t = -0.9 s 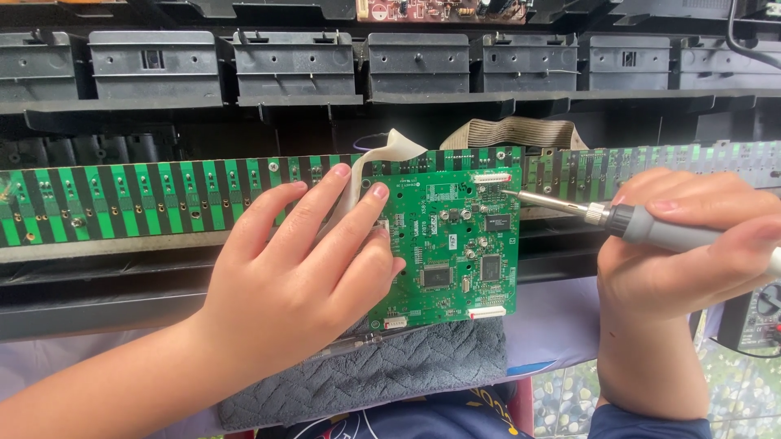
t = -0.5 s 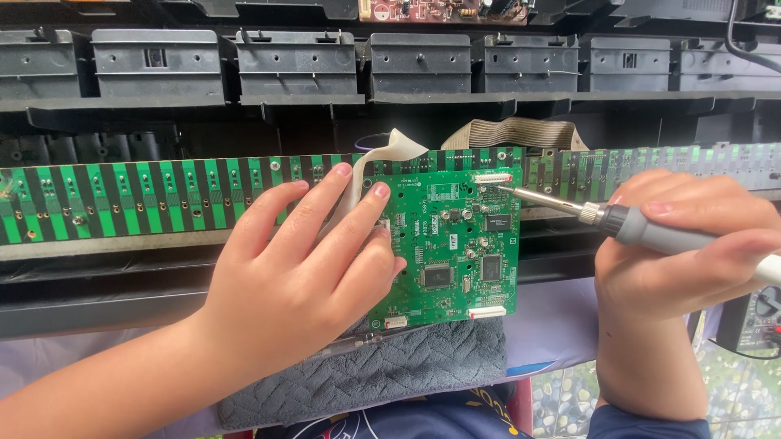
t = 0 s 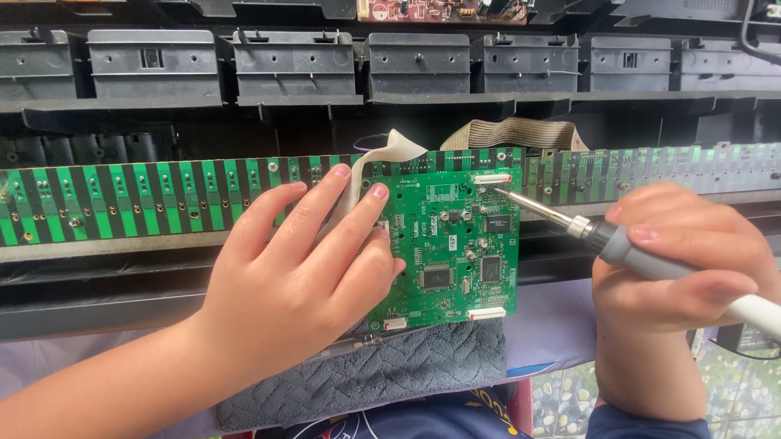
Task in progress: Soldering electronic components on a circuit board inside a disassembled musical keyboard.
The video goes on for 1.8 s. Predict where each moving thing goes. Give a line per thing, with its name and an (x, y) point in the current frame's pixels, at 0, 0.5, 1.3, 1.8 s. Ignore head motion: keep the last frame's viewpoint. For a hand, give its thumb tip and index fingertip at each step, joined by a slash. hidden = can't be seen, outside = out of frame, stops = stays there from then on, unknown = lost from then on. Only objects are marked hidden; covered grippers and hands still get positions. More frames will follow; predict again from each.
soldering iron with gray grip: (617, 246) (621, 257) (624, 233) (632, 237)
right hand: (738, 293)/(654, 238) (744, 312)/(661, 248) (745, 268)/(665, 225) (761, 283)/(669, 229)

